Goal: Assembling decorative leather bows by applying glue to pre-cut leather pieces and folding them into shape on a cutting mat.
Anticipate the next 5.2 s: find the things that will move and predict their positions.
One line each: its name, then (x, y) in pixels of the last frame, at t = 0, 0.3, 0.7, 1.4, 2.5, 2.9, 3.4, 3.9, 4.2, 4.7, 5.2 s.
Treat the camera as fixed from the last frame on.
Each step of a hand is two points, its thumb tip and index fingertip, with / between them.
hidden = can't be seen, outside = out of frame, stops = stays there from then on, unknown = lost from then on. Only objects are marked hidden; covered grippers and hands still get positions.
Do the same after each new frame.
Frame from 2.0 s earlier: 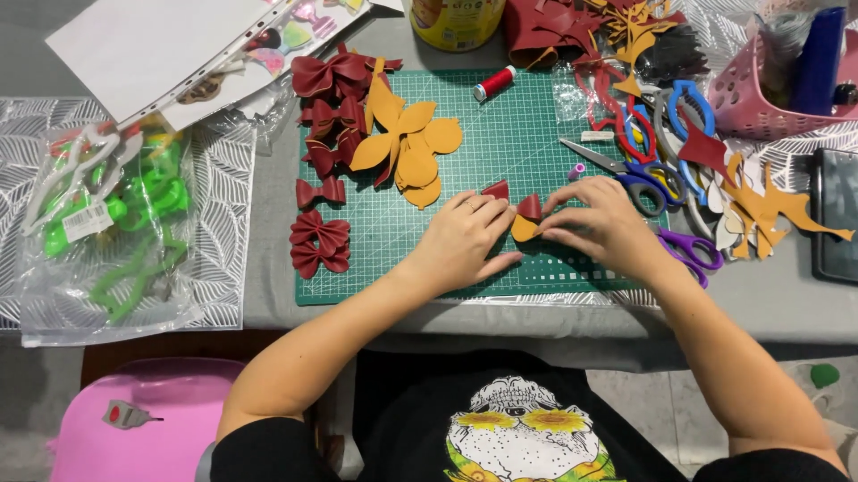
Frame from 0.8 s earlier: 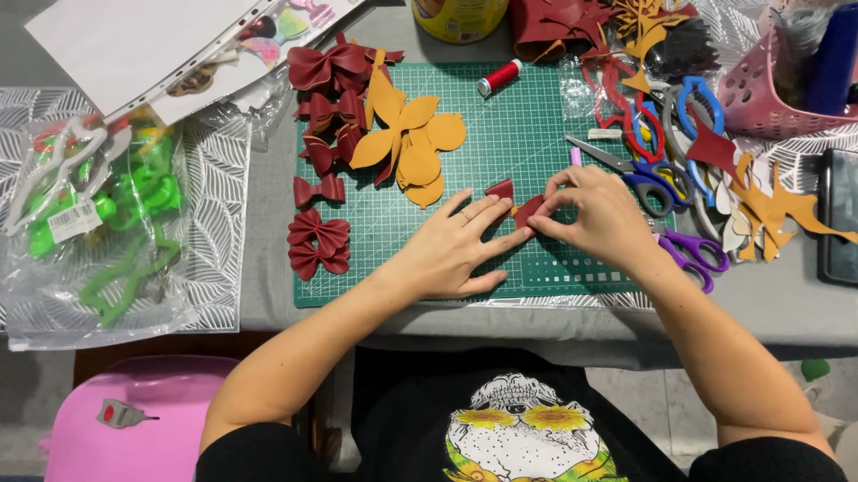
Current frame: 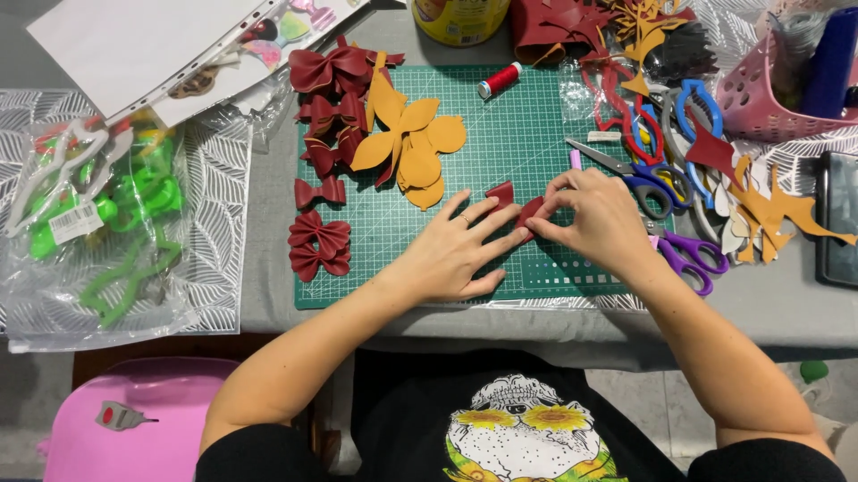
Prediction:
left hand: (506, 274)/(529, 233) (504, 275)/(530, 232) (505, 274)/(527, 230) (514, 282)/(526, 230) (519, 293)/(523, 225) (523, 288)/(514, 235) stops
right hand: (533, 223)/(544, 222) (532, 224)/(545, 223) (551, 226)/(553, 214) (547, 233)/(540, 216) (572, 217)/(574, 201) (542, 210)/(554, 207) (537, 229)/(556, 232) stops

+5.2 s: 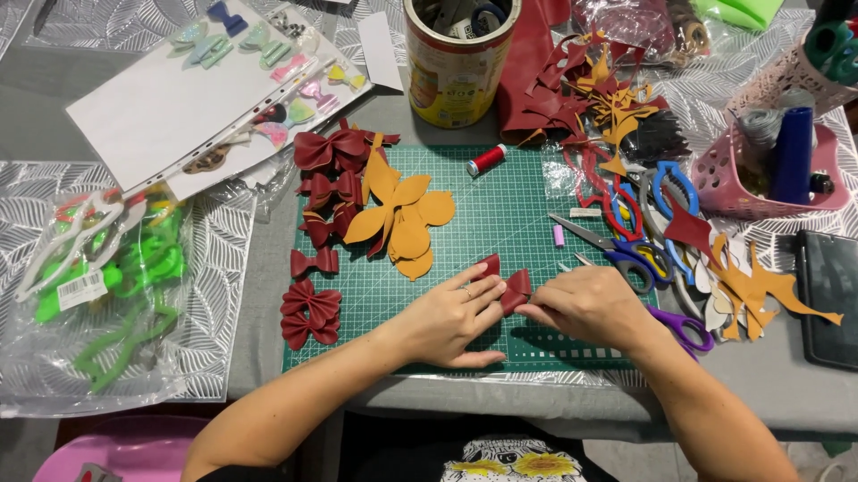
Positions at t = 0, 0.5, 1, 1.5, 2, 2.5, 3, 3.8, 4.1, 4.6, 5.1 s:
dark red leather bow with pointed loops: (507, 285) (509, 285) (507, 284) (507, 284) (506, 283) (505, 287) (497, 279) (502, 235) stops
left hand: (508, 360)/(494, 311) (508, 359)/(495, 311) (508, 360)/(497, 310) (507, 359)/(495, 310) (508, 359)/(506, 303) (491, 290)/(502, 268) (490, 301)/(500, 252) (460, 243)/(454, 215) (415, 220)/(421, 210) (418, 262)/(416, 223) (434, 240)/(412, 256)
right hand: (523, 306)/(543, 311) (522, 306)/(543, 310) (522, 307)/(541, 310) (520, 309)/(540, 311) (524, 301)/(541, 303) (516, 317)/(515, 294) (525, 286)/(515, 269) (526, 231)/(529, 199) (517, 247)/(520, 215) (508, 244)/(507, 218) (587, 312)/(595, 283)

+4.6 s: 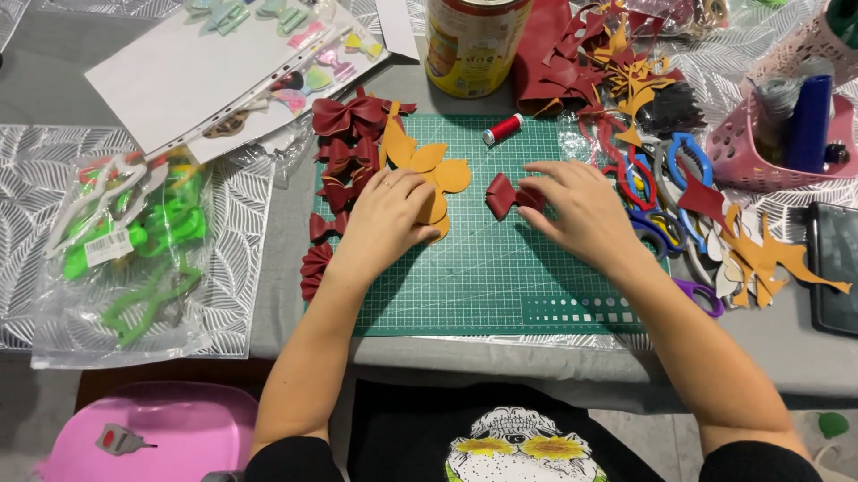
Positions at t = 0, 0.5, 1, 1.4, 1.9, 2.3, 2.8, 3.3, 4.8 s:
round-lobed leather bow piece, yellow and red: (433, 195) (440, 202) (496, 255) (494, 259) (489, 246) stops
pink and white glue tube: (613, 264) (610, 262) (607, 267) (606, 267) (591, 247) (557, 253) (555, 252) (555, 254) (588, 255)
left hand: (433, 229)/(432, 190) (451, 204)/(429, 220) (548, 293)/(518, 284) (522, 331)/(506, 292) (517, 330)/(497, 276) (519, 331)/(503, 271) (520, 330)/(504, 272) (520, 331)/(503, 273) (492, 277)/(496, 270)
right hand: (523, 210)/(522, 184) (600, 275)/(609, 247) (602, 278)/(607, 257) (617, 267)/(610, 251) (610, 236)/(603, 228) (574, 231)/(567, 231) (567, 236)/(564, 239) (566, 239)/(563, 241) (601, 254)/(610, 245)

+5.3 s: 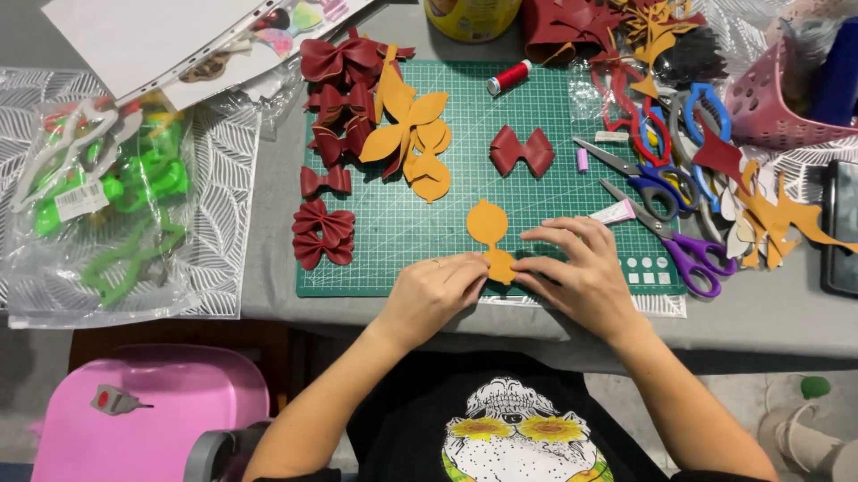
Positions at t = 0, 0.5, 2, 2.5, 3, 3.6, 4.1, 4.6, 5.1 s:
pink and white glue tube: (610, 214) (610, 214) (610, 214) (610, 214) (610, 214) (591, 222) (545, 187) (541, 183) (537, 181)
left hand: (484, 273)/(489, 265) (489, 283)/(499, 264) (479, 291)/(490, 262) (493, 298)/(494, 260) (497, 295)/(495, 248) stops
right hand: (516, 268)/(517, 264) (507, 263)/(519, 263) (508, 257)/(525, 269) (507, 256)/(525, 270) (509, 256)/(526, 269) (603, 232)/(603, 207) (565, 195)/(567, 174) (559, 169)/(565, 165) (548, 169)/(555, 167)

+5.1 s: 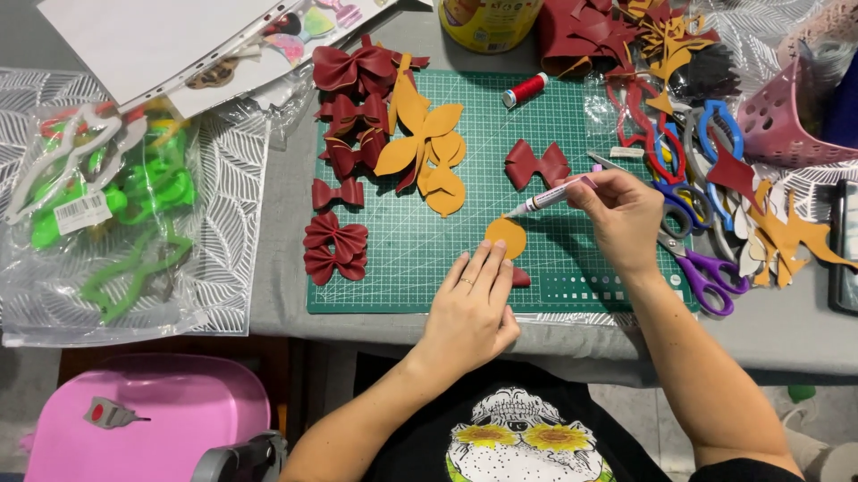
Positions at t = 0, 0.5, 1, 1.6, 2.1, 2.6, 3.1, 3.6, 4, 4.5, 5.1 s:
pink and white glue tube: (555, 194) (555, 195) (556, 195) (607, 217) (617, 214) stops
left hand: (509, 312)/(509, 264) (509, 312)/(509, 263) (510, 310)/(509, 264) (510, 286)/(509, 263) (516, 283)/(506, 263) (510, 283)/(503, 263) (532, 332)/(508, 271) (530, 337)/(510, 276) (515, 335)/(514, 281) stops
right hand: (566, 183)/(572, 180) (565, 183)/(571, 180) (571, 181)/(577, 179) (641, 212)/(650, 202) (522, 246)/(528, 192) (510, 248)/(521, 211) (516, 239)/(515, 223) (524, 245)/(519, 234) (527, 253)/(521, 254) stops

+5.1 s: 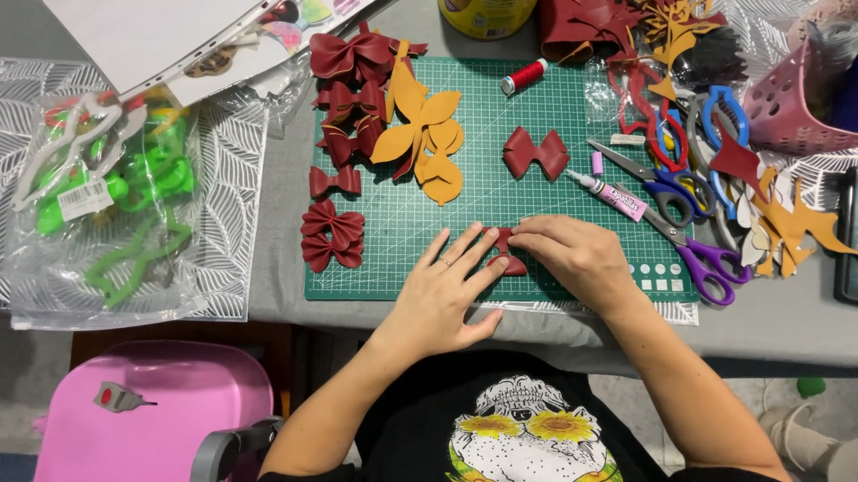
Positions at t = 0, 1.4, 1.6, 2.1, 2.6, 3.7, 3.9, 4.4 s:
dark red leather bow with pointed loops: (535, 153) (535, 153) (530, 152) (516, 179) (524, 193) stops
left hand: (503, 314)/(507, 264) (519, 298)/(504, 248) (515, 290)/(504, 248) (512, 277)/(504, 250) stops
right hand: (521, 239)/(514, 239) (556, 196)/(547, 175) (541, 168)/(544, 140) (524, 189)/(526, 168) (548, 193)/(549, 161) (605, 200)/(602, 206) (604, 201)/(602, 207) (599, 207)/(597, 211)

